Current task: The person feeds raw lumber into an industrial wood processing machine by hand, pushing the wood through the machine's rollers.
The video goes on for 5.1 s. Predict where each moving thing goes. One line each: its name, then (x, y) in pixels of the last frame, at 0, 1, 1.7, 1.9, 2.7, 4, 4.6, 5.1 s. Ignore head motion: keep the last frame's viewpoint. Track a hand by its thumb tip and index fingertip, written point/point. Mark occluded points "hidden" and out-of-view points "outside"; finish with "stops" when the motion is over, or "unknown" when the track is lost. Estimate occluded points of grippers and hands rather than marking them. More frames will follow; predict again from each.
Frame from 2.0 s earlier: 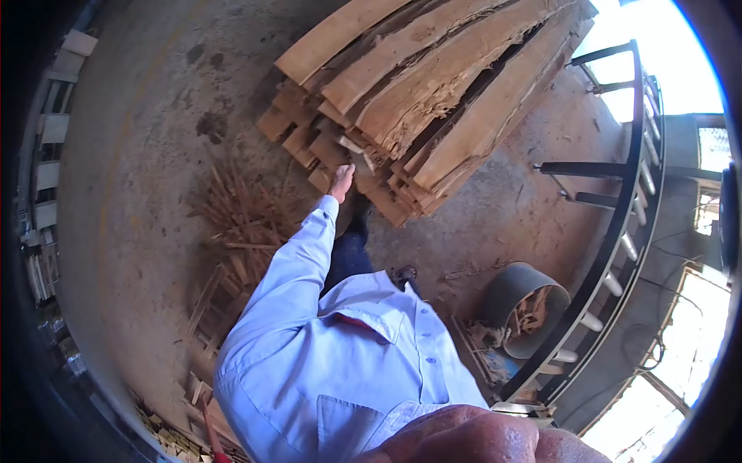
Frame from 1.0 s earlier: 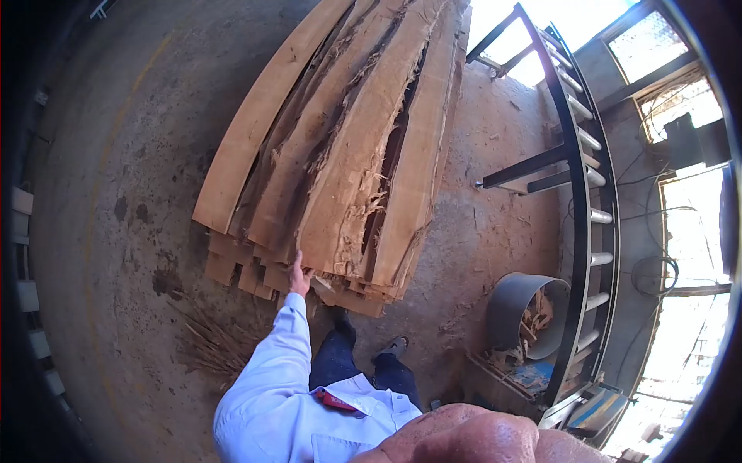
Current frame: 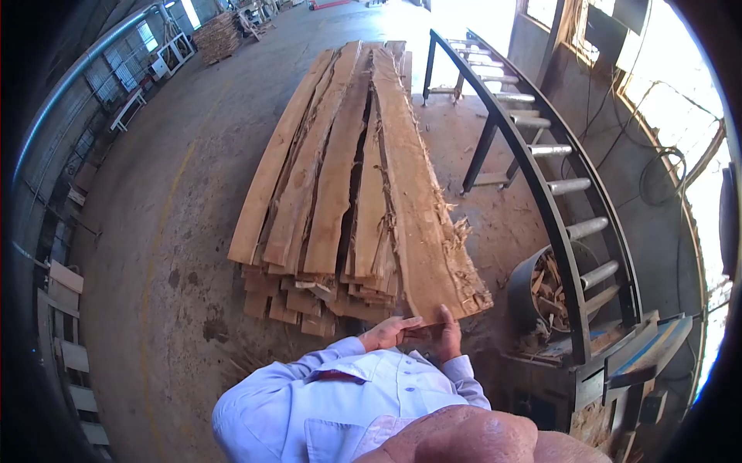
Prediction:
long bark-edged plank: (414, 191) (462, 196) (465, 166) (465, 180) (512, 207) (556, 246) (549, 241) (573, 243)
ragged bark offcut: hidden hidden hidden hidden hidden hidden (621, 393) (583, 432)
left hand: (419, 319)/(426, 325) (436, 183)/(437, 191) (458, 169)/(456, 178) (470, 199)/(470, 207) (528, 214)/(524, 220) (570, 199)/(565, 202) (569, 217)/(571, 227) (605, 251)/(594, 254)
right hand: (442, 309)/(437, 307) (555, 352)/(544, 351) (559, 344)/(574, 340) (575, 385)/(558, 401) (544, 445)/(526, 447) (603, 394)/(591, 391) (624, 412)/(622, 414) (582, 453)/(577, 454)

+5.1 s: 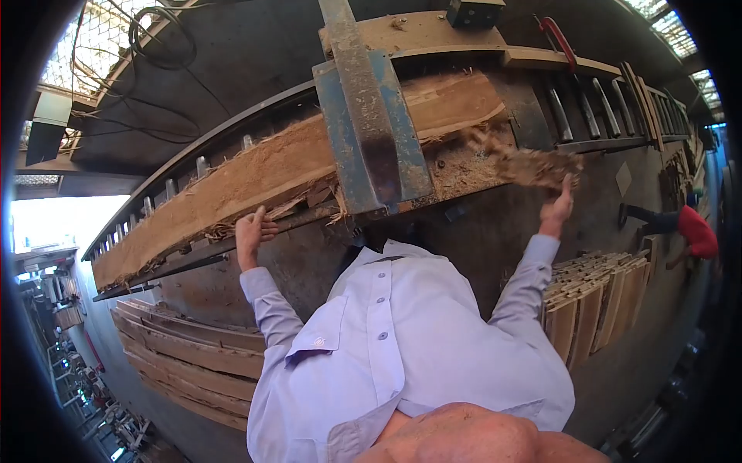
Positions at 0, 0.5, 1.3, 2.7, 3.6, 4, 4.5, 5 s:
long bark-edged plank: (272, 171) (260, 189) (260, 189) (276, 172) (251, 199) (256, 196) (259, 183) (284, 172)
ragged bark offcut: (533, 166) (431, 223) (303, 263) hidden hidden hidden hidden hidden
left hand: (259, 207)/(268, 219) (369, 245)/(374, 240) (301, 273)/(300, 272) (242, 210)/(249, 216) (298, 214)/(322, 220) (295, 209)/(316, 216) (286, 199)/(307, 208) (271, 192)/(284, 199)
right hand: (569, 177)/(566, 172) (468, 207)/(463, 201) (496, 186)/(491, 181) (502, 109)/(518, 99) (554, 114)/(563, 102) (552, 111)/(562, 96) (551, 118)/(566, 111) (514, 105)/(525, 96)

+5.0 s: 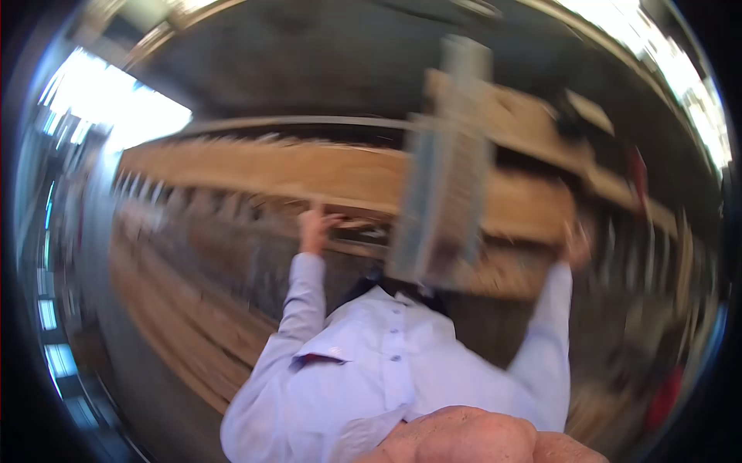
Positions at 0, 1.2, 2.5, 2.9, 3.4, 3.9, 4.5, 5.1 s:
long bark-edged plank: (336, 176) (332, 167) (347, 182) (347, 183) (353, 185) (355, 186) (360, 184) (360, 181)
left hand: (320, 198)/(327, 208) (342, 190)/(343, 197) (322, 205)/(325, 217) (326, 205)/(329, 217) stops
right hand: (566, 232)/(579, 227) (570, 228)/(581, 228) (572, 235)/(585, 234) (574, 232)/(587, 232) (570, 238)/(582, 239) (571, 238)/(583, 238) (572, 234)/(586, 233) (568, 253)/(578, 251)

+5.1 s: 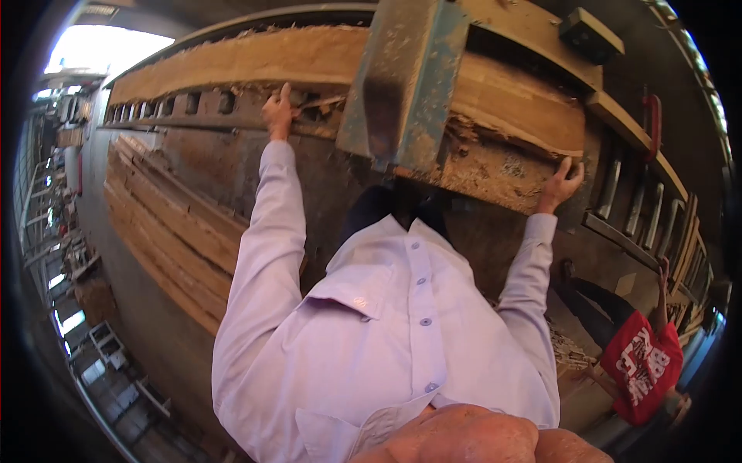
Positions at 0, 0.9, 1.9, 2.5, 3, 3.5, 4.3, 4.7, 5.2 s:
long bark-edged plank: (319, 58) (256, 59) (239, 54) (294, 61) (286, 63) (286, 63) (299, 41) (325, 38) (326, 32)
short cut board: hidden (542, 160) (645, 232) stops
small wood scrap: hidden hidden hidden (572, 128) (390, 189) (288, 152) hidden hidden hidden
left hand: (287, 84)/(289, 98) (277, 92)/(285, 99) (272, 68)/(272, 72) (318, 111)/(321, 116) (387, 190)/(391, 187) (289, 145)/(293, 145) (305, 61)/(309, 65) (340, 67)/(345, 72) (290, 58)/(295, 65)
right hand: (567, 159)/(579, 164) (568, 195)/(560, 186) (551, 149)/(573, 146) (572, 128)/(578, 130) (405, 193)/(401, 184) (525, 164)/(531, 161) (555, 146)/(579, 150) (564, 135)/(585, 144) (562, 133)/(581, 141)

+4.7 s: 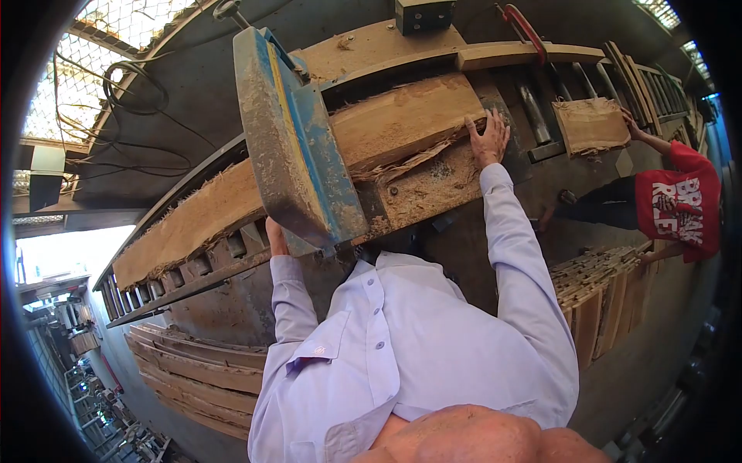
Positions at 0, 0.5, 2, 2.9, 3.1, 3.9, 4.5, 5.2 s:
long bark-edged plank: (243, 194) (241, 188) (235, 230) (238, 233) (233, 240) (250, 195) (194, 222) (205, 227)
short cut board: hidden hidden hidden hidden hidden hidden (533, 115) (579, 114)
left hand: (273, 200)/(279, 199) (235, 214)/(243, 215) (248, 242)/(268, 238) (259, 240)/(270, 243) (262, 239)/(274, 244) (236, 228)/(249, 233) (230, 219)/(242, 227) (229, 225)/(237, 225)
right hand: (466, 121)/(490, 110) (462, 121)/(485, 111) (504, 131)/(523, 118) (505, 128)/(526, 118) (520, 139)/(530, 136) (414, 163)/(419, 161) (560, 122)/(561, 124) (466, 161)/(480, 144)

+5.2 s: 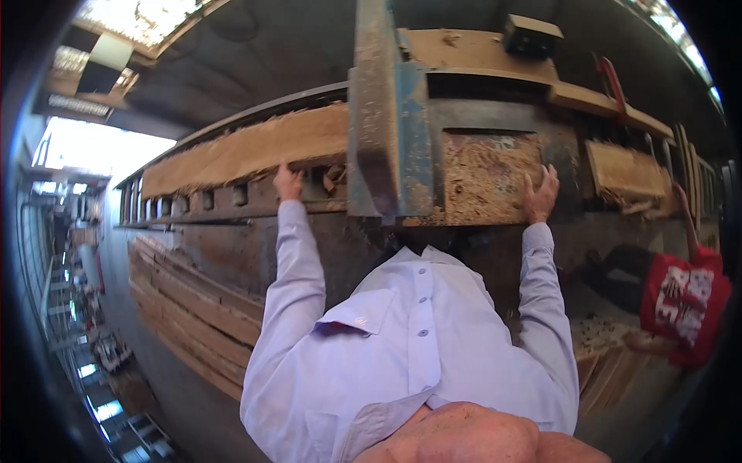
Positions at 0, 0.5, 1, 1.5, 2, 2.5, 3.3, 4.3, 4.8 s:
long bark-edged plank: (255, 150) (290, 149) (318, 138) (319, 126) (327, 124) (329, 119) stops
left hand: (280, 158)/(285, 161) (342, 170)/(349, 179) (285, 159)/(290, 162) (313, 149)/(317, 152) (317, 150)/(322, 157) (289, 149)/(297, 153) (292, 157)/(299, 163) stops
right hand: (528, 178)/(544, 167) (530, 163)/(550, 152) (532, 156)/(551, 145) (533, 138)/(550, 132) (538, 137)/(558, 136) (535, 131)/(556, 131) (539, 137)/(555, 137) (539, 136)/(553, 139) (543, 138)/(563, 139)

